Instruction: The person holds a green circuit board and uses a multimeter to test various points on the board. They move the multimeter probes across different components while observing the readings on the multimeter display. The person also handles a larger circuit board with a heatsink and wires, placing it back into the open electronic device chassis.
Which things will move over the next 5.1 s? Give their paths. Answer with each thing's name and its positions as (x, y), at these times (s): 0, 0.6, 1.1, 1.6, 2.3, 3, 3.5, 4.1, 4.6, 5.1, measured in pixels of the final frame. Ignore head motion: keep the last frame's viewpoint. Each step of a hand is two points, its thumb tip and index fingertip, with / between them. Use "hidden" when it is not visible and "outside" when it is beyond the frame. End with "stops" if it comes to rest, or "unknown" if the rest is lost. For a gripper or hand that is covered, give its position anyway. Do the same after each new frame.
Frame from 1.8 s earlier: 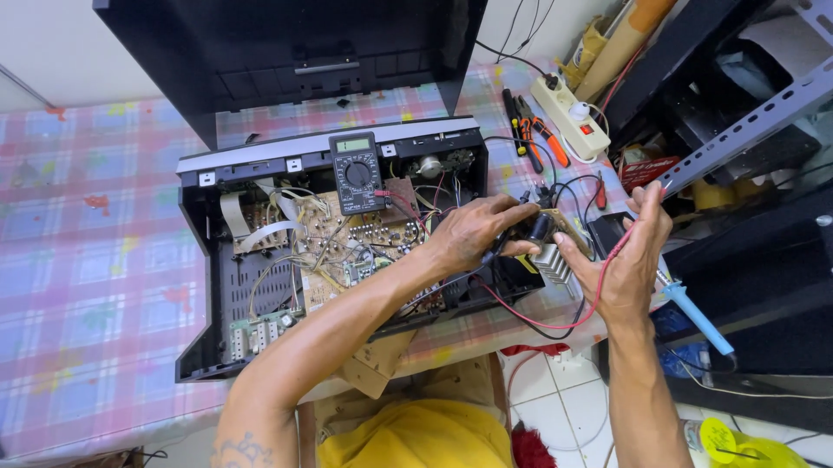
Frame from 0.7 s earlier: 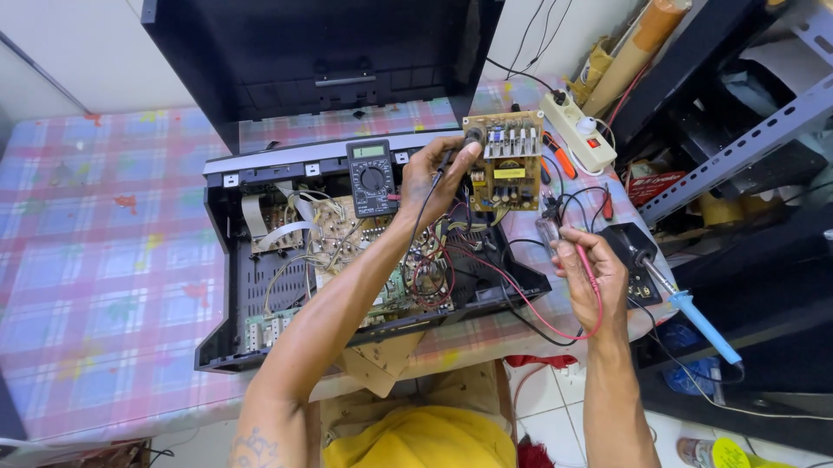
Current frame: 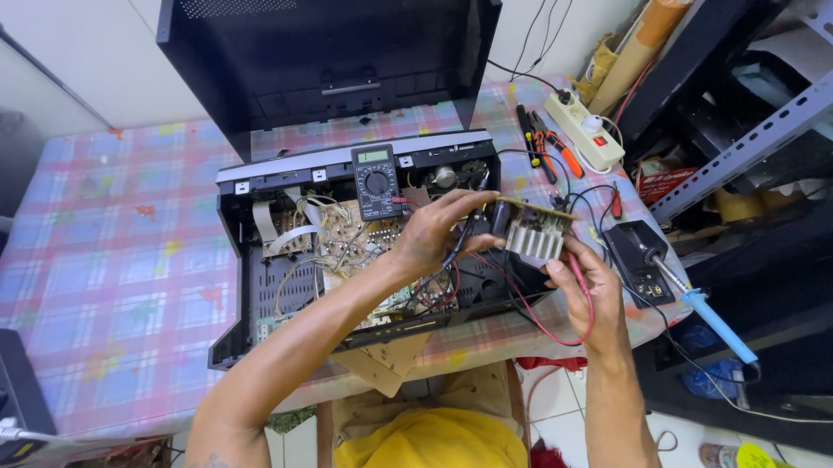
green circuit board with heatsink: (534, 227) (488, 221) (444, 205) (433, 200) (436, 192) (444, 194) (442, 199) (430, 193) stops
red multimeter probe: (575, 268) (530, 285) (487, 260) (484, 249) (481, 237) (481, 237) (485, 245) (478, 234) stops
black multimeter probe: (463, 231) (412, 254) (387, 237) (377, 236) (376, 234) (364, 224) (354, 206) (349, 201) (345, 201) (346, 223)
left hand: (498, 240)/(497, 196) (448, 262)/(447, 232) (405, 250)/(405, 222) (397, 252)/(398, 225) (404, 230)/(396, 220) (376, 220)/(378, 202) (386, 220)/(347, 170) (369, 210)/(339, 168) (359, 205)/(336, 166) (357, 217)/(353, 209)
right hand: (552, 262)/(555, 235) (495, 283)/(516, 264) (462, 261)/(475, 247) (459, 249)/(470, 233) (458, 246)/(468, 222) (448, 251)/(464, 223) (451, 252)/(464, 237) (449, 238)/(455, 216) (456, 238)/(461, 213) (452, 244)/(461, 209)

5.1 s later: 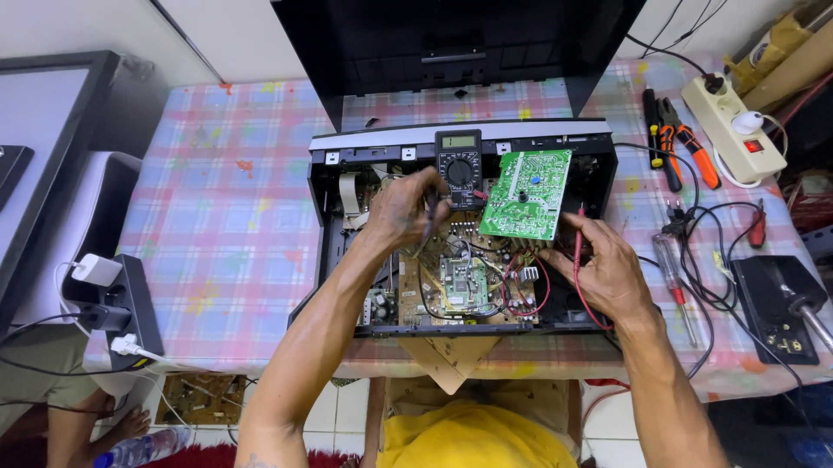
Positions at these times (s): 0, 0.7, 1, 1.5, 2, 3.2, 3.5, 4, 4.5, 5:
green circuit board with heatsink: (527, 194) (521, 207) (521, 207) (521, 207) (521, 207) (527, 200) (539, 200) stops
red multimeter probe: (579, 242) (471, 161) (454, 160) (460, 155) (462, 171) (576, 253) (593, 257) (595, 263) (596, 258) (604, 254)
black multimeter probe: (431, 212) (434, 209) (428, 206) (436, 208) (431, 204) (415, 209) (426, 223) (437, 227) (458, 215) (465, 219)
left hand: (443, 206)/(440, 197) (445, 209)/(428, 199) (444, 212)/(431, 197) (441, 214)/(430, 203) (447, 214)/(432, 202) (431, 190)/(440, 194) (449, 223)/(455, 212) (459, 223)/(472, 217) (483, 215)/(484, 202) (487, 218)/(486, 205)
right hand: (545, 253)/(563, 216) (467, 176)/(470, 172) (464, 166)/(457, 167) (448, 179)/(464, 160) (460, 174)/(472, 175) (536, 255)/(557, 227) (555, 252)/(571, 227) (560, 262)/(571, 236) (558, 256)/(570, 230) (559, 250)/(597, 216)

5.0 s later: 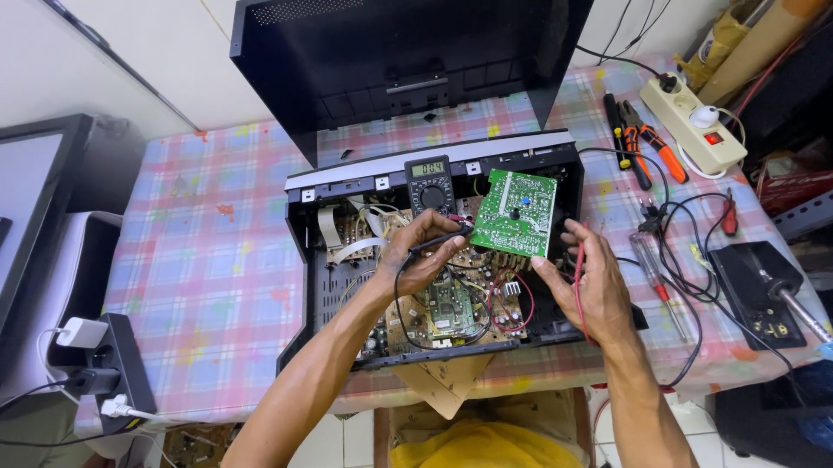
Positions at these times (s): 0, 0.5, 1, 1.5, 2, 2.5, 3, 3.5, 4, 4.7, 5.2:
red multimeter probe: (579, 260) (539, 252) (529, 251) (528, 253) (522, 254) (523, 253) (533, 241) (533, 241) (532, 238) (534, 239) (539, 232)
black multimeter probe: (440, 241) (442, 243) (445, 243) (449, 242) (449, 243) (448, 244) (453, 252) (454, 262) (452, 262) (461, 270) (461, 266)
left hand: (460, 237)/(459, 225) (466, 242)/(464, 230) (468, 239)/(469, 231) (470, 238)/(471, 232) (471, 239)/(472, 234) (470, 238)/(471, 232) (471, 243)/(474, 239) (476, 249)/(476, 246) (473, 249)/(473, 246) (475, 259)/(471, 252) (482, 255)/(475, 249)
right hand: (535, 261)/(569, 223) (533, 256)/(533, 237) (522, 253)/(520, 240) (515, 248)/(507, 236) (510, 249)/(500, 240) (513, 250)/(503, 240) (527, 244)/(521, 226) (526, 246)/(523, 224) (526, 247)/(522, 226) (528, 250)/(528, 225) (533, 243)/(531, 220)

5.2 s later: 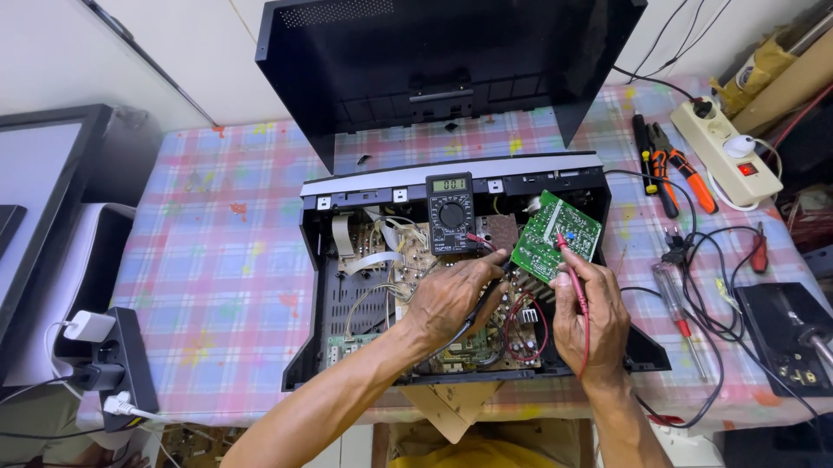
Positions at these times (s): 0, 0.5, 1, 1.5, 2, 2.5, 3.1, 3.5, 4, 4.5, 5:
green circuit board with heatsink: (556, 239) (558, 241) (562, 241) (565, 246) (538, 243) (534, 242) (534, 241) (536, 244) (551, 251) stops
red multimeter probe: (570, 266) (552, 275) (547, 280) (540, 293) (548, 286) (547, 282) (536, 296) (539, 305) (561, 315) (585, 301) (599, 294)
black multimeter probe: (484, 294) (478, 289) (479, 276) (482, 273) (469, 277) (466, 271) (462, 273) (467, 278) (477, 299) stops
left hand: (508, 284)/(500, 277) (505, 275)/(504, 268) (500, 270)/(502, 263) (498, 273)/(499, 266) (486, 279)/(484, 272) (482, 271)/(480, 265) (481, 274)/(479, 267) (485, 281)/(486, 272) (498, 303)/(496, 286) (498, 303)/(501, 293) (491, 301)/(494, 295)
right hand: (563, 277)/(563, 253) (543, 282)/(540, 261) (536, 288)/(532, 269) (530, 300)/(524, 281) (537, 294)/(533, 276) (537, 288)/(532, 268) (529, 300)/(520, 287) (529, 307)/(523, 293) (555, 318)/(549, 297) (571, 317)/(559, 298) (577, 309)/(591, 259)

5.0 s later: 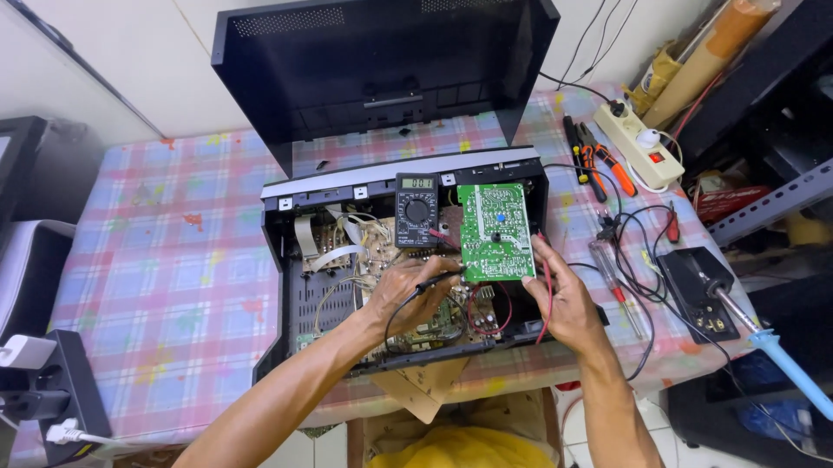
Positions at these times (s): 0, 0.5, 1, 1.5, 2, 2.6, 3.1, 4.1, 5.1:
green circuit board with heatsink: (496, 231) (498, 226) (493, 215) (493, 221) (491, 222) (488, 220) stops
black digital multimeter: (416, 211) (416, 211) (416, 211) (416, 211) (416, 211) (416, 207) (403, 208) (389, 207) (389, 207)
red multimeter probe: (544, 265) (546, 263) (538, 251) (538, 260) (538, 259) (534, 254) (533, 250) (535, 242) (504, 267)
black multimeter probe: (437, 278) (423, 258) (412, 250) (422, 251) (388, 239) (410, 244) (413, 229) (412, 260) (432, 258)
left hand: (451, 278)/(453, 272) (446, 261)/(454, 255) (437, 251)/(442, 245) (448, 253)/(452, 249) (404, 228)/(418, 220) (424, 255)/(434, 224) (418, 243)/(420, 232) (429, 248)/(447, 221) (446, 255)/(457, 240)
right hand: (527, 281)/(535, 236) (529, 281)/(532, 244) (520, 270)/(527, 232) (521, 283)/(527, 250) (519, 277)/(526, 245) (512, 281)/(517, 249) (516, 263)/(517, 231) (514, 262)/(515, 262) (500, 273)/(490, 259)

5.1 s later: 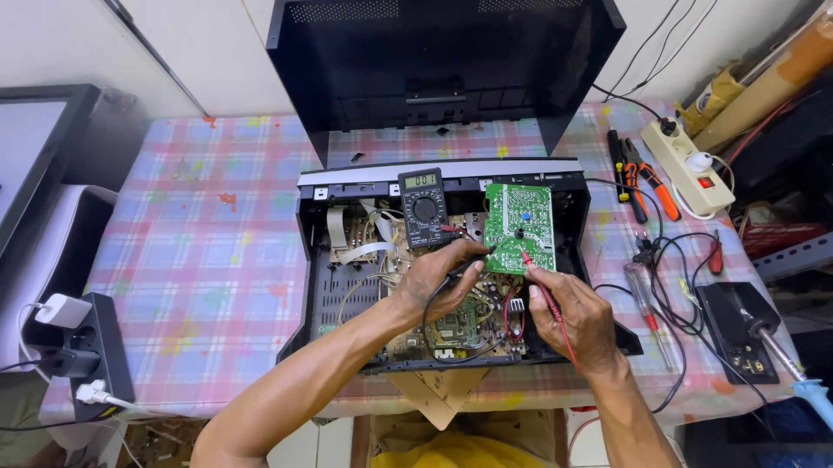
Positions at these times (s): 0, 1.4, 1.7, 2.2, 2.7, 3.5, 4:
black multimeter probe: (465, 265) (455, 337) (466, 344) (460, 324) (454, 268) (455, 273) (454, 277)
left hand: (480, 263)/(492, 249) (489, 324)/(494, 318) (490, 338)/(490, 332) (488, 318)/(487, 315) (468, 267)/(471, 258) (470, 271)/(473, 264) (471, 275)/(473, 268)

